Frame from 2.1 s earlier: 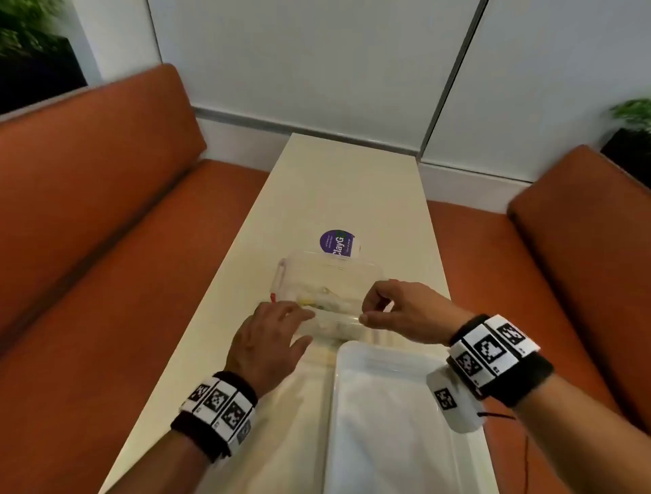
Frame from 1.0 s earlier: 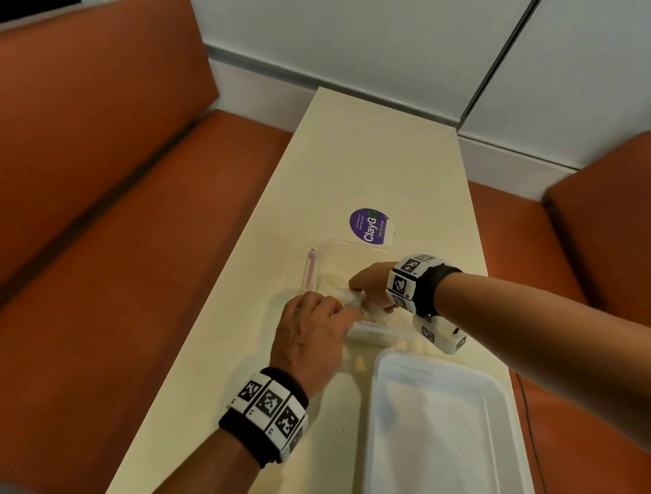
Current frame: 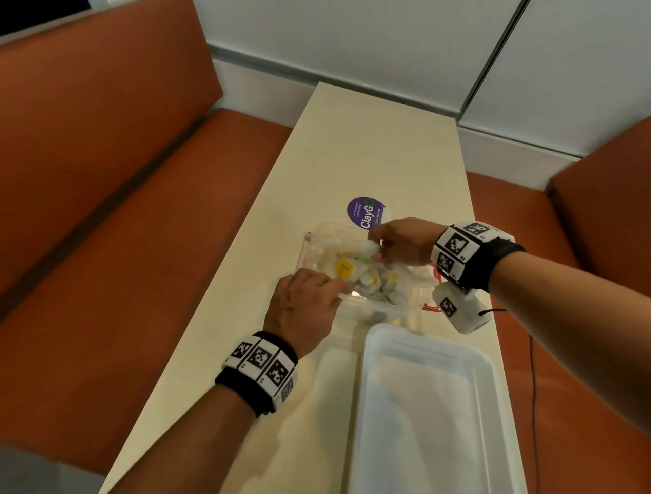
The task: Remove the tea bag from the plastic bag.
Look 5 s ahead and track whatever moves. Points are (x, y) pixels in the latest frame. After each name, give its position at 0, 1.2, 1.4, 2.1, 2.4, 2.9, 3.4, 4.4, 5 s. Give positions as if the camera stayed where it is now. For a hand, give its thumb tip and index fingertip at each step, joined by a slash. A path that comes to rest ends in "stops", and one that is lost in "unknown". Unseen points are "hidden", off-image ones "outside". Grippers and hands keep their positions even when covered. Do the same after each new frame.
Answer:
clear plastic bag of tea bags: (363, 273) (297, 443) (294, 446) (301, 457) (299, 459) (300, 458) (303, 455) (302, 470) (303, 435)
left hand: (336, 304)/(345, 291) (281, 476)/(276, 485) (272, 467)/(267, 474) (288, 458)/(289, 449) (301, 457)/(293, 461) (295, 445)/(298, 467) (289, 436)/(295, 439) (301, 439)/(311, 450) (263, 398)/(276, 396)
right hand: (373, 255)/(374, 252) (304, 437)/(309, 428) (293, 452)/(302, 451) (290, 471)/(297, 460) (293, 476)/(304, 451) (286, 486)/(308, 442) (289, 475)/(309, 463) (308, 460)/(320, 444) (345, 450)/(346, 446)

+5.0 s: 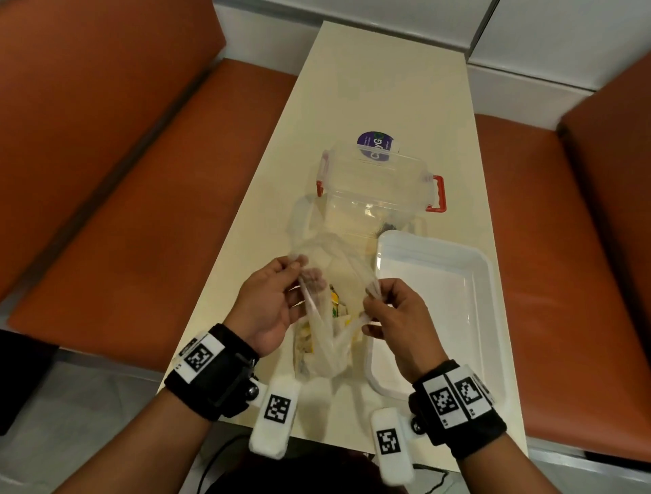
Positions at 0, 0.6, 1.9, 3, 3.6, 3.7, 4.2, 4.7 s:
clear plastic bag of tea bags: (329, 314) (332, 311) (332, 328) (324, 307) (323, 312) (328, 312) (323, 314) (321, 312)
left hand: (299, 263)/(310, 260) (281, 260)/(286, 262) (314, 288)/(308, 255) (273, 282)/(263, 290) (290, 280)/(280, 249) (321, 296)/(312, 265) (289, 260)/(296, 265) (276, 295)/(272, 301)
right hand: (365, 302)/(365, 298) (388, 278)/(377, 266) (367, 272)/(371, 283) (385, 288)/(381, 286) (364, 286)/(367, 291) (361, 285)/(362, 288) (374, 313)/(384, 310) (366, 266)/(356, 270)

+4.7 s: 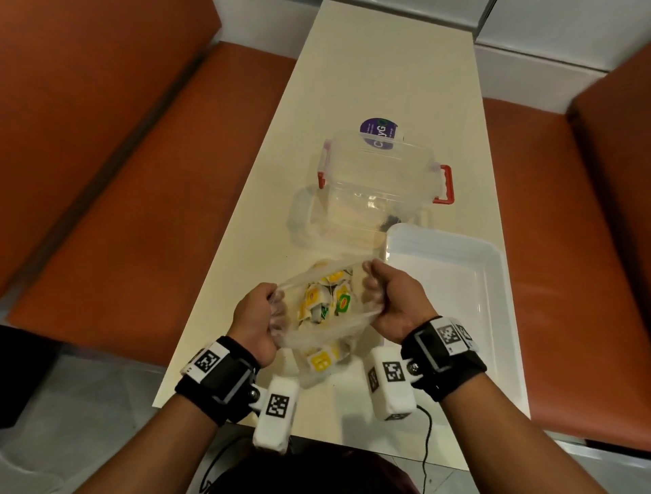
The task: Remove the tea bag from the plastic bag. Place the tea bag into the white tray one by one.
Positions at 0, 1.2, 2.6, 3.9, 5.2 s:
clear plastic bag of tea bags: (324, 311) (326, 312) (332, 316) (345, 312) (347, 313)
left hand: (278, 293)/(274, 300) (301, 322)/(298, 255) (315, 291)/(326, 278) (345, 289)/(344, 265) (348, 289)/(353, 268)
right hand: (371, 262)/(360, 267) (372, 310)/(360, 295) (354, 336)/(357, 270) (364, 307)/(373, 256) (367, 311)/(375, 261)

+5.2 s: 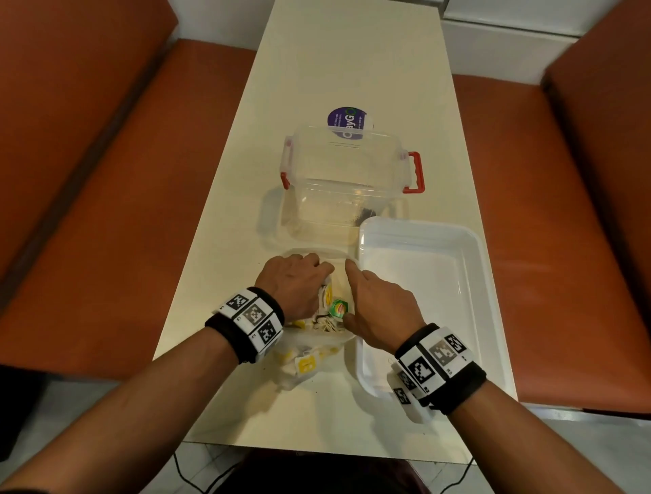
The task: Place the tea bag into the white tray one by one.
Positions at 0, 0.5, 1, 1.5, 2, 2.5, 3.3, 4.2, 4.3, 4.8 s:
clear plastic bag of tea bags: (319, 320) (311, 315) (305, 315) (303, 314) (325, 308) stops
tea bag with yellow tag: hidden hidden (313, 263) (307, 265) (327, 253) (354, 261) (425, 241) (485, 219) (477, 227) (436, 236)
tea bag with yellow tag: hidden hidden (291, 249) (298, 231) (313, 225) (319, 240) (355, 238) hidden hidden hidden
left hand: (322, 291)/(327, 268) (309, 267)/(315, 260) (294, 251)/(301, 245) (287, 231)/(299, 226) (299, 227)/(313, 217) (305, 241)/(325, 228) (318, 243)/(319, 234) (417, 244)/(405, 248) stops
right hand: (342, 313)/(347, 260) (341, 309)/(344, 263) (339, 307)/(342, 259) (326, 302)/(332, 258) (328, 253)/(337, 253) (353, 254)/(358, 262) (412, 227)/(413, 231) (464, 214)/(463, 215) (449, 224)/(447, 222) (412, 230)/(404, 233)

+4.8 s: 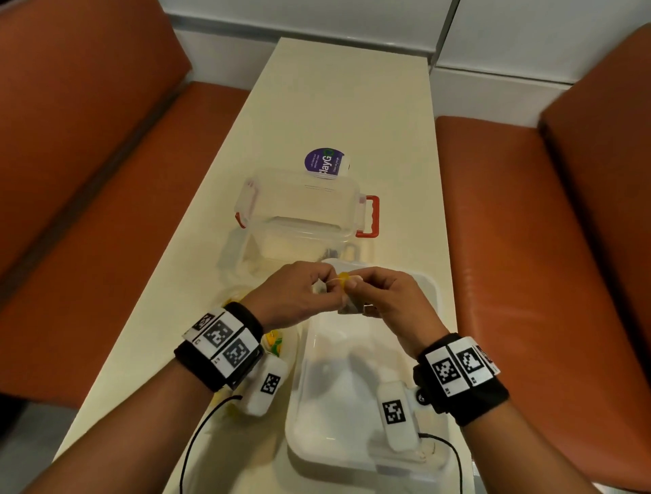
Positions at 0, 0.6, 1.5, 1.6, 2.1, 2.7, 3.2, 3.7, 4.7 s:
tea bag with yellow tag: (347, 292) (342, 292) (330, 277) (330, 276) (335, 273) (330, 275) (325, 286) stops
tea bag with yellow tag: hidden hidden hidden hidden hidden (289, 268) (286, 264) (301, 282) (331, 304)
left hand: (349, 296)/(334, 299) (345, 281)/(334, 279) (314, 276)/(314, 278) (310, 277)/(309, 280) (301, 276)/(303, 276) (293, 264)/(287, 261) (283, 265)/(299, 253) (299, 283)/(303, 274) (340, 304)/(339, 305)
right hand: (347, 279)/(342, 281) (344, 283)/(344, 281) (338, 278)/(339, 274) (338, 276)/(343, 276) (347, 278)/(350, 283) (340, 276)/(349, 283) (315, 337)/(319, 338) (326, 314)/(325, 318) (342, 285)/(339, 286)

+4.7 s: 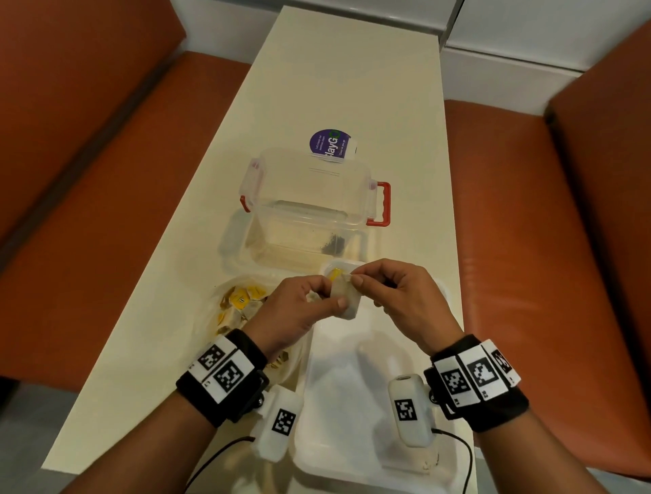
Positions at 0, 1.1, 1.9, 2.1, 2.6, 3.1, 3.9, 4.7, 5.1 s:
tea bag with yellow tag: (346, 296) (332, 297) stops
tea bag with yellow tag: (313, 297) (283, 325) (293, 301) (297, 299) (324, 299) (322, 300) (329, 295) (341, 299) (345, 297)
left hand: (354, 296)/(350, 297) (296, 306)/(303, 295) (292, 300)/(306, 287) (298, 295)/(310, 286) (331, 303)/(336, 284) (323, 301)/(334, 295) (330, 293)/(325, 300) (344, 312)/(340, 303) (330, 304)/(330, 299)
right hand: (355, 276)/(351, 277) (341, 292)/(346, 304) (341, 284)/(350, 290) (335, 286)/(339, 289) (336, 290)/(334, 287) (330, 295)/(325, 291) (345, 282)/(335, 286) (350, 285)/(346, 290) (357, 290)/(357, 292)

